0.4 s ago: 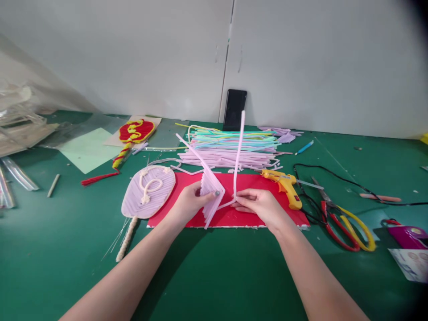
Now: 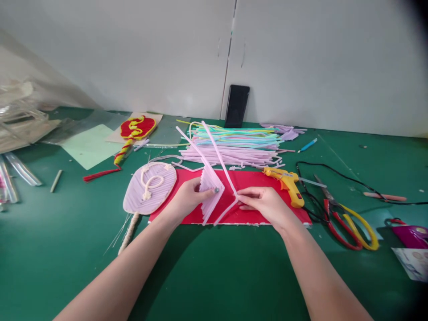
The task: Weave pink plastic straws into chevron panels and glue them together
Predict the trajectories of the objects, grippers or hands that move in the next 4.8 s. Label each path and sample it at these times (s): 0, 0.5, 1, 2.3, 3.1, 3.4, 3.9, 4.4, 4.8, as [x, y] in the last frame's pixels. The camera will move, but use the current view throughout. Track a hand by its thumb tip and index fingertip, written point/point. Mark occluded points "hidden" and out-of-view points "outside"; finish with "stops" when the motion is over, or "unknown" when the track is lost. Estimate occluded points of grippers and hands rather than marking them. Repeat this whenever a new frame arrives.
pink chevron panel: [211, 188] [215, 192] [217, 194] stops
left hand: [219, 190]/[217, 187] [221, 194]/[220, 191] [223, 198]/[220, 197] [223, 201]/[221, 202] stops

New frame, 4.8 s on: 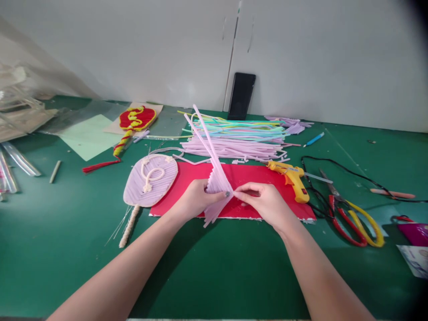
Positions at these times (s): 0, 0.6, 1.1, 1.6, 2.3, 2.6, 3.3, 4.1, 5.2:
bent pink straw: [222, 172] [221, 172] [222, 172] [222, 172] [215, 166] [215, 166] [218, 167] [215, 164] [215, 164]
left hand: [228, 194]/[220, 198] [229, 195]/[222, 198] [229, 194]/[220, 198] [228, 194]/[219, 199] [227, 184]/[221, 184] [228, 184]/[222, 183] [228, 193]/[225, 188] stops
right hand: [236, 193]/[235, 195] [237, 193]/[234, 195] [235, 194]/[234, 195] [236, 194]/[234, 196] [233, 194]/[229, 194] [230, 197]/[226, 195] [234, 193]/[231, 194] stops

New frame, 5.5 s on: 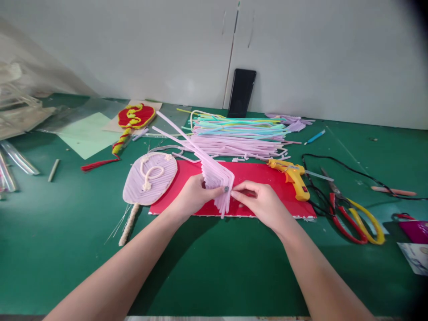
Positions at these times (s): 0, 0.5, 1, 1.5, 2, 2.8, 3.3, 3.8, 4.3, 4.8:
pink chevron panel: [219, 182] [216, 178] [217, 177] [218, 179] [218, 180] [218, 180] [231, 199] [226, 195] [225, 194] [222, 191]
bent pink straw: [215, 162] [210, 160] [211, 160] [210, 159] [210, 159] [211, 159] [232, 179] [234, 177] [233, 176] [231, 174]
left hand: [227, 188]/[223, 184] [224, 184]/[221, 178] [225, 181]/[223, 180] [228, 190]/[224, 189] [227, 190]/[224, 188] [229, 189]/[224, 185] [235, 217]/[235, 210] [232, 196]/[226, 201] [233, 194]/[225, 198] [230, 192]/[221, 196]
right hand: [234, 193]/[231, 195] [233, 193]/[230, 195] [233, 193]/[230, 195] [236, 190]/[233, 192] [236, 191]/[233, 192] [236, 190]/[233, 192] [243, 181]/[239, 183] [239, 187]/[237, 188] stops

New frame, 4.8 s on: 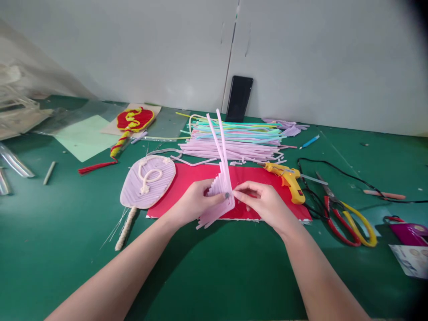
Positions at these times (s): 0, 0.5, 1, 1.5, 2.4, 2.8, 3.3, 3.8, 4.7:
bent pink straw: [229, 177] [227, 176] [228, 177] [226, 176] [222, 173] [221, 172] [221, 172] [221, 171] [228, 176]
left hand: [228, 195]/[219, 199] [227, 193]/[218, 198] [227, 194]/[219, 199] [227, 192]/[220, 197] [223, 188]/[220, 190] [222, 186]/[220, 188] [222, 186]/[219, 189] [223, 186]/[219, 189] [228, 194]/[223, 197]

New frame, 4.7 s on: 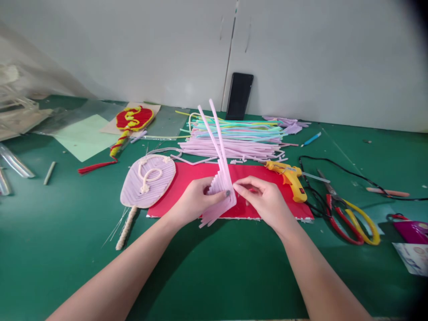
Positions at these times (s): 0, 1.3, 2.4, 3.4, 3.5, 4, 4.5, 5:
pink chevron panel: [221, 193] [223, 210] [221, 224] [220, 215] [223, 202] [230, 189] [225, 173] [221, 174]
bent pink straw: [229, 175] [233, 190] [235, 204] [236, 196] [241, 190] [249, 180] [251, 177] [247, 176]
left hand: [229, 193]/[223, 196] [229, 193]/[228, 199] [234, 196]/[234, 203] [229, 191]/[233, 200] [220, 180]/[231, 188] [220, 189]/[220, 188] [189, 154]/[213, 166] [214, 175]/[214, 175]
right hand: [237, 187]/[234, 188] [237, 188]/[234, 188] [234, 189]/[233, 190] [237, 186]/[239, 187] [246, 178]/[246, 179] [256, 170]/[253, 169] [257, 170]/[257, 170] [253, 173]/[252, 172]

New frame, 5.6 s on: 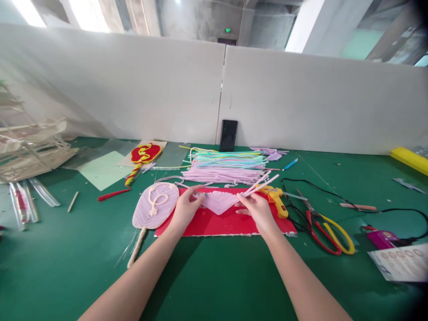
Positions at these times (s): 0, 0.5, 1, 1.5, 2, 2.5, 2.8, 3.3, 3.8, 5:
pink chevron panel: [219, 202] [220, 202] [221, 197] [233, 189] hidden hidden hidden hidden hidden hidden
bent pink straw: [237, 201] [237, 200] [241, 198] [253, 191] [275, 179] [276, 179] [277, 179] [278, 179] [278, 183] [278, 179]
round pink fan with cream handle: [155, 206] [155, 206] [160, 202] [167, 198] [233, 208] [235, 210] [236, 210] [235, 209] [233, 211] [231, 209]
right hand: [238, 195]/[240, 197] [236, 197]/[236, 197] [239, 194]/[237, 194] [251, 187]/[250, 182] [252, 187]/[250, 178] [259, 184]/[251, 178] [260, 183]/[249, 178] [255, 187]/[251, 177] [251, 188]/[251, 182] [248, 185]/[245, 176]

